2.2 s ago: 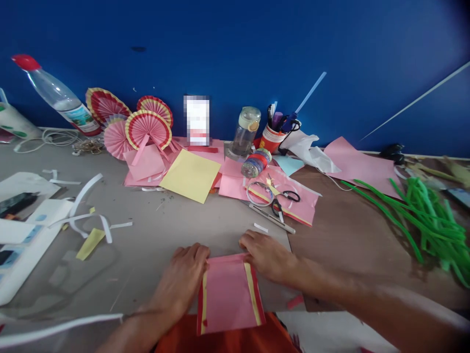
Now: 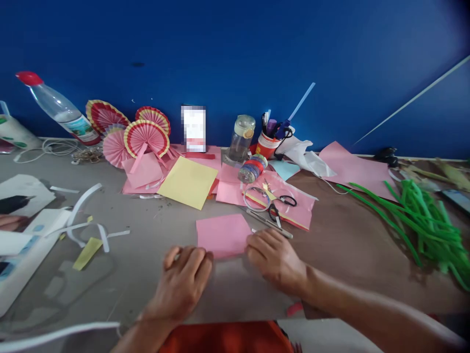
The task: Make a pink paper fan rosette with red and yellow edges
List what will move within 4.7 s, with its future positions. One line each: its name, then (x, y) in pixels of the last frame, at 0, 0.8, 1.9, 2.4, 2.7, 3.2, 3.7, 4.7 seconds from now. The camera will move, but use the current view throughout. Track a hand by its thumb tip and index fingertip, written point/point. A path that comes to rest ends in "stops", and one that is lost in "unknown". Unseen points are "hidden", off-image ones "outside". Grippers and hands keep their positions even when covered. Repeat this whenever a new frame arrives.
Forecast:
pink paper with red and yellow edges: (223, 236) (222, 243) (223, 245) (238, 311) (236, 294) (234, 289) (234, 289) (228, 272)
left hand: (206, 259)/(212, 258) (200, 265)/(207, 269) (200, 258)/(206, 266) (208, 259)/(206, 276) (205, 263)/(208, 274) (205, 270)/(209, 277) (203, 270)/(208, 277) (199, 253)/(208, 253)
right hand: (251, 250)/(250, 256) (245, 256)/(244, 263) (250, 254)/(252, 262) (262, 268)/(262, 270) (249, 256)/(252, 260) (246, 261)/(249, 266) (250, 262)/(253, 268) (248, 244)/(245, 244)

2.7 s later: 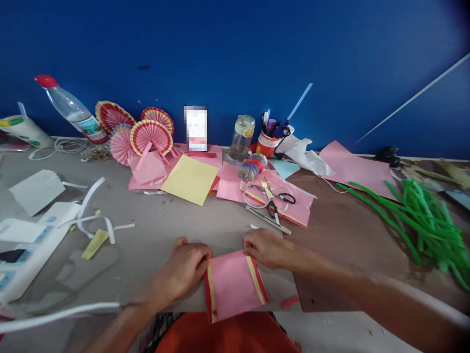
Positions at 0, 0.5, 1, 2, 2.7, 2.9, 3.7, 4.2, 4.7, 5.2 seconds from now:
pink paper with red and yellow edges: (234, 285) (232, 281) (232, 281) (227, 264) (224, 240) (224, 240) (224, 237) (224, 237) (223, 233) (228, 272)
left hand: (205, 256)/(207, 267) (205, 262)/(209, 269) (203, 262)/(208, 270) (199, 246)/(207, 246) (201, 261)/(210, 263) (199, 260)/(210, 260) (196, 262)/(209, 257) (205, 255)/(209, 256) (201, 245)/(205, 251) (206, 251)/(205, 260)
right hand: (248, 250)/(250, 254) (245, 255)/(247, 260) (249, 256)/(251, 262) (247, 238)/(243, 238) (249, 257)/(248, 260) unknown

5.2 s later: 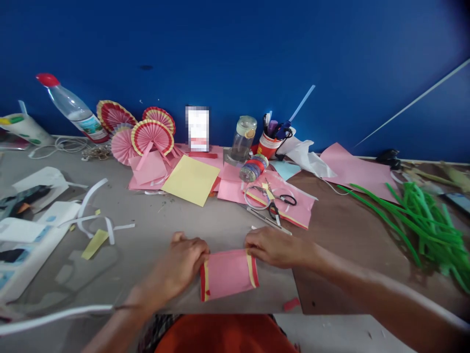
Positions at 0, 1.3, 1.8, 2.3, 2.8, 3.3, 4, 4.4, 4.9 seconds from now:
pink paper with red and yellow edges: (228, 274) (230, 273) (229, 276) (230, 278) (230, 279) (224, 220) (220, 245) stops
left hand: (206, 252)/(205, 261) (203, 258)/(208, 259) (199, 259)/(208, 263) (206, 263)/(211, 266) (199, 262)/(209, 265) (194, 230)/(202, 232) (197, 262)/(206, 265) (197, 262)/(206, 259) (197, 263)/(209, 258)
right hand: (248, 249)/(251, 255) (246, 250)/(245, 249) (249, 255)/(246, 255) (250, 255)/(244, 254) (251, 258)/(243, 253) (253, 220)/(248, 225) (243, 250)/(243, 259) stops

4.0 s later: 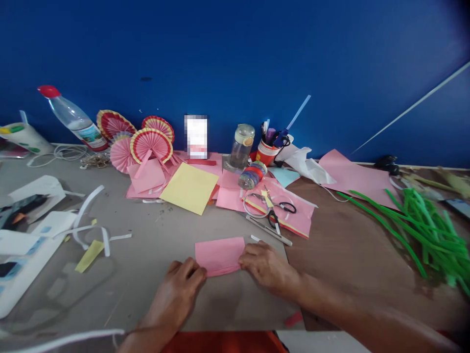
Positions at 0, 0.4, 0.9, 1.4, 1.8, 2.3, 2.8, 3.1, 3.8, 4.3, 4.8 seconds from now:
pink paper with red and yellow edges: (220, 256) (221, 254) (220, 253) (220, 253) (222, 263) (225, 269) (227, 275) (229, 275) (226, 278) (226, 278) (224, 263)
left hand: (195, 274)/(205, 278) (196, 274)/(205, 270) (196, 275)/(208, 270) (204, 272)/(204, 276) (199, 266)/(203, 272) (200, 258)/(204, 264) (197, 279)/(210, 270) (201, 273)/(206, 275) (196, 269)/(203, 272) (198, 266)/(205, 268) (193, 265)/(207, 262)
right hand: (243, 262)/(244, 270) (245, 263)/(245, 270) (244, 264)/(247, 269) (243, 265)/(245, 267) (247, 263)/(248, 265) (244, 252)/(244, 255) (252, 267)/(248, 267) (250, 259)/(246, 263) (248, 258)/(243, 256) (248, 260)/(240, 256) (247, 253)/(242, 253)

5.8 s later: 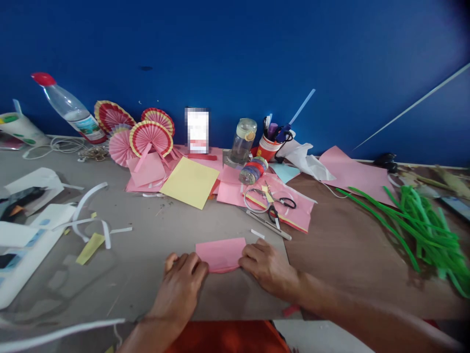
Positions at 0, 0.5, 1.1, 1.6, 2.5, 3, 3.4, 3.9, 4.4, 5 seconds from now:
pink paper with red and yellow edges: (220, 255) (220, 253) (220, 251) (220, 250) (227, 267) (228, 270) (226, 273) (226, 275) (223, 263) (222, 249)
left hand: (191, 270)/(205, 274) (194, 265)/(208, 268) (194, 268)/(204, 266) (200, 262)/(204, 266) (200, 268)/(206, 268) (200, 274)/(207, 271) (189, 268)/(203, 270) (192, 268)/(205, 273) (200, 263)/(206, 268) (194, 264)/(207, 259)
right hand: (246, 264)/(245, 269) (244, 255)/(242, 260) (247, 259)/(247, 262) (245, 258)/(244, 260) (247, 260)/(248, 262) (253, 265)/(248, 264) (251, 257)/(242, 254) (249, 259)/(244, 260) (245, 256)/(249, 263) (251, 257)/(242, 257)

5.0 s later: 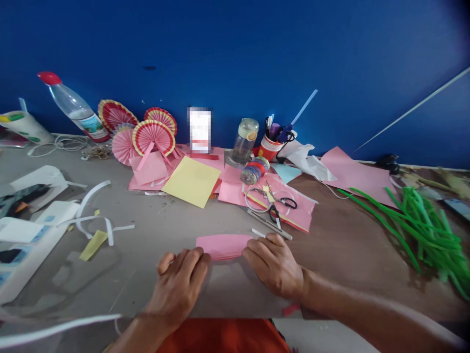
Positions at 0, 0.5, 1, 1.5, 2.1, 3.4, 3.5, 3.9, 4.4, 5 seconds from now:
pink paper with red and yellow edges: (223, 247) (222, 254) (224, 253) (222, 250) (222, 250) (230, 268) (228, 268) (228, 269) (231, 260) (231, 239)
left hand: (196, 262)/(209, 257) (198, 265)/(211, 266) (201, 258)/(210, 262) (200, 260)/(209, 262) (202, 256)/(207, 259) (201, 269)/(209, 274) (197, 268)/(208, 273) (196, 270)/(208, 277) (210, 268)/(215, 258) (222, 249)/(220, 244)
right hand: (252, 256)/(243, 255) (244, 259)/(244, 266) (240, 256)/(245, 258) (244, 256)/(244, 261) (245, 255)/(244, 255) (247, 258)/(248, 263) (247, 257)/(244, 256) (249, 260)/(247, 260) (257, 259)/(254, 267) (254, 237)/(251, 247)

